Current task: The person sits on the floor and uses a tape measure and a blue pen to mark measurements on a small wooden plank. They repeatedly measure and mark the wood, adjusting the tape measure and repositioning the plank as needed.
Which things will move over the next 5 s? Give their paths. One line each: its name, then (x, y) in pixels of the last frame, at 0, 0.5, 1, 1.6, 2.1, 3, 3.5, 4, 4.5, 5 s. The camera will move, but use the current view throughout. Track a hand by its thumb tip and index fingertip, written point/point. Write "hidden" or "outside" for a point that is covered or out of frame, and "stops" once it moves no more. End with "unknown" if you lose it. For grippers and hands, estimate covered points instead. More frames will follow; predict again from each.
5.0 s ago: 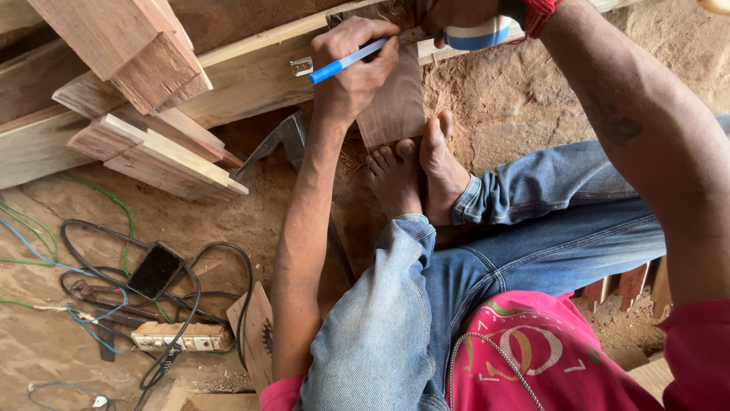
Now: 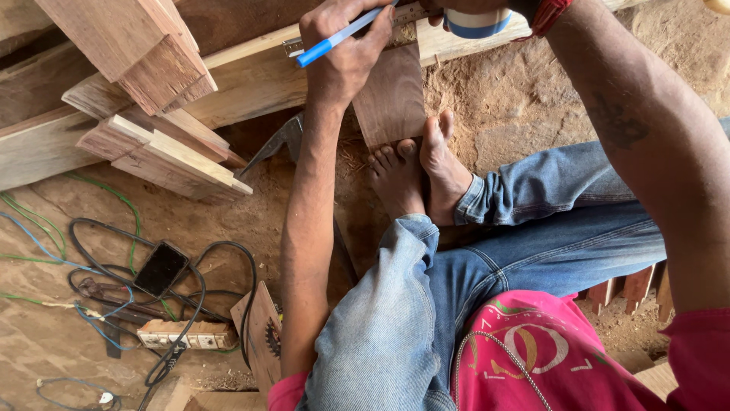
blue pen: (342, 35) (343, 39) (341, 37) (311, 103) (310, 122) (298, 131) (298, 126) (298, 123) stops
hand saw with a cream handle: hidden hidden outside outside outside (465, 14) (454, 16) stops
left hand: (386, 6)/outside (385, 9)/(387, 1) (382, 8)/outside (346, 62)/(342, 50) (326, 80)/(326, 66) (307, 91)/(303, 77) (307, 89)/(301, 70) (308, 85)/(304, 67) stops

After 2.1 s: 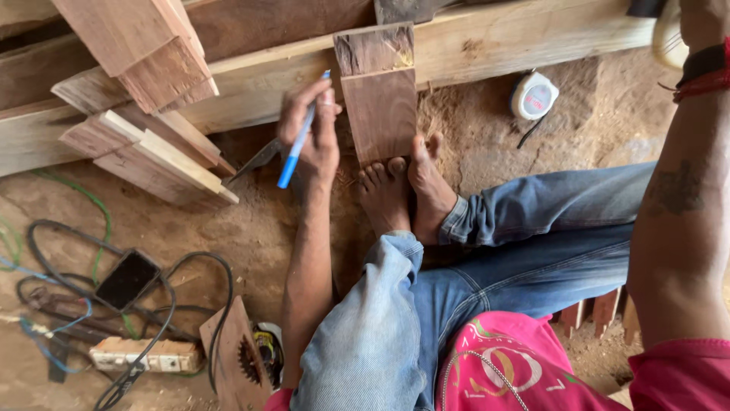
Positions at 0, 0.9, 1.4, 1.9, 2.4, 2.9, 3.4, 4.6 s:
blue pen: (302, 132) (290, 141) (290, 135) (290, 133) (293, 133) (291, 129) (298, 128) (335, 110)
hand saw with a cream handle: (666, 23) (460, 40) (448, 42) (446, 39) (445, 36) (445, 39) (450, 43) (453, 44)
left hand: (322, 94)/(322, 81) (302, 103)/(299, 89) (302, 101)/(298, 82) (303, 97)/(300, 80) (305, 98)/(303, 81) (306, 95)/(303, 78) (312, 93)/(312, 76) (356, 99)/(350, 59)
right hand: (654, 8)/(664, 3) (466, 17)/(454, 7) (454, 15)/(443, 9) (452, 14)/(443, 9) (447, 13)/(447, 4) (453, 19)/(447, 13) (451, 22)/(447, 19) (448, 18)/(442, 13)

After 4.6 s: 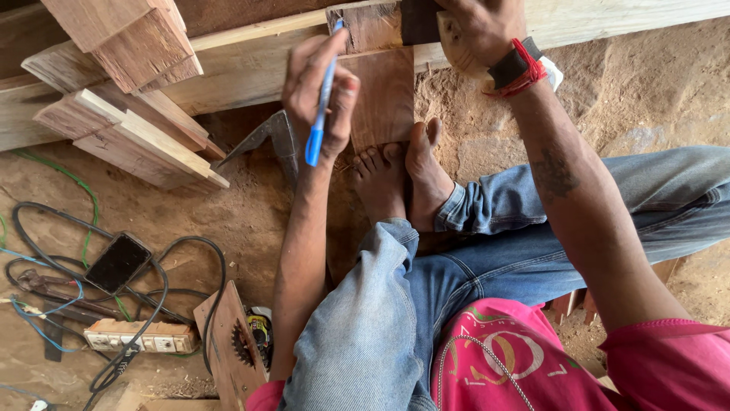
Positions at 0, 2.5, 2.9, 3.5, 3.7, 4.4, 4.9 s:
blue pen: (325, 94) (373, 24) (358, 27) (367, 73) (377, 56) (400, 149) outside
left hand: (346, 82)/(341, 38) (393, 25)/(384, 42) outside (396, 46)/(388, 29) (400, 27)/(389, 2) (463, 170)/(460, 170) outside

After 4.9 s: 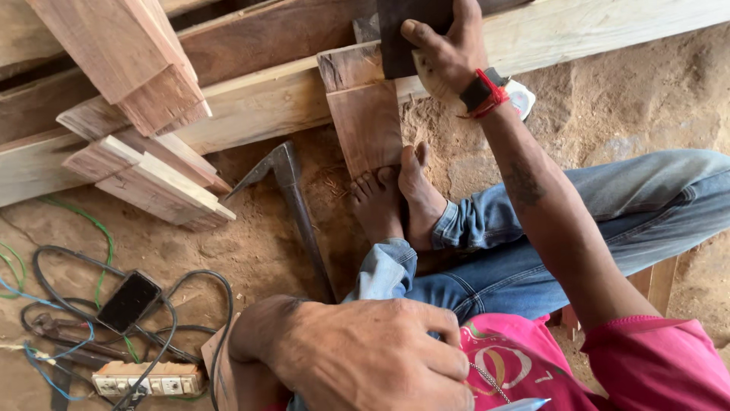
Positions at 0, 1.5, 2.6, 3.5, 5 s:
blue pen: (519, 405) (301, 162) (327, 165) (220, 118) (238, 106)
white and blue tape measure: (520, 99) (520, 99) (459, 130) (473, 72) (444, 66)
hand saw with a cream handle: (421, 55) (591, 59) stops
left hand: outside/(433, 402) (315, 140)/(304, 117) (348, 144)/(333, 129) (265, 92)/(253, 91) (250, 82)/(245, 85)

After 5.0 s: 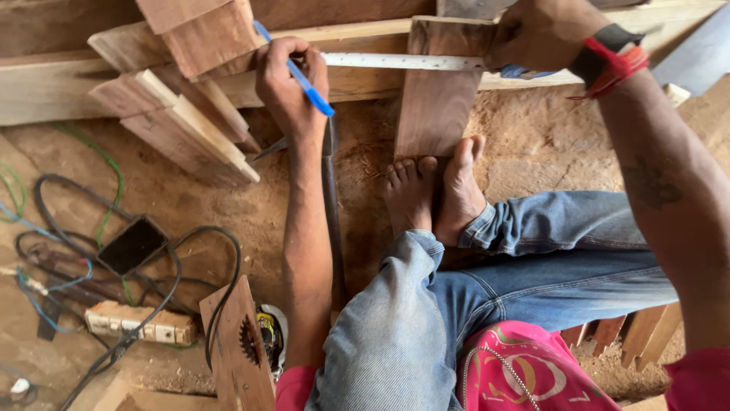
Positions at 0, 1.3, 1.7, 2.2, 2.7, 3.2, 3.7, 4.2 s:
blue pen: (294, 71) (366, 88) (358, 64) (360, 62) (356, 62) (363, 65) (363, 65) (359, 60)
left hand: (312, 46)/(306, 49) (388, 55)/(395, 34) (396, 44)/(403, 32) (395, 41)/(402, 29) (399, 49)/(401, 47) (407, 56)/(408, 49) stops
right hand: (489, 59)/(500, 41) (490, 60)/(494, 46) (487, 58)/(495, 41) (485, 57)/(485, 47) (480, 57)/(483, 49) (477, 61)/(476, 54) (477, 60)/(479, 50) (471, 63)/(471, 53)

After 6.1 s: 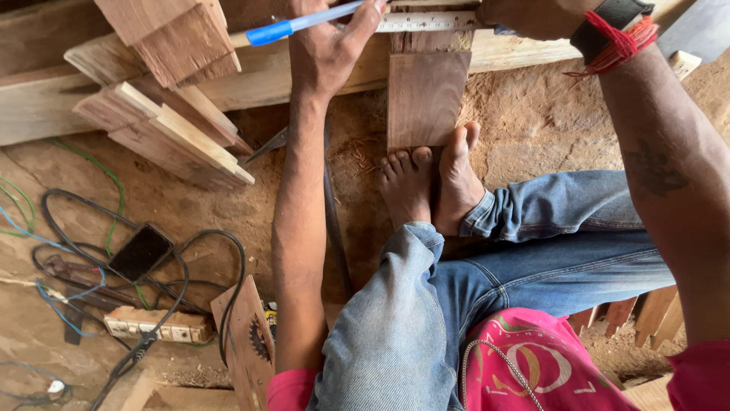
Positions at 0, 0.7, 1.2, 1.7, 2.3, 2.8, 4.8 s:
blue pen: (310, 19) (309, 13) (308, 17) (331, 21) (342, 25) stops
left hand: (378, 3)/(379, 3) (375, 1)/outside (378, 4)/(374, 0) (395, 0)/outside (390, 10)/(391, 5) (394, 8)/(395, 3) (397, 6)/(395, 0)

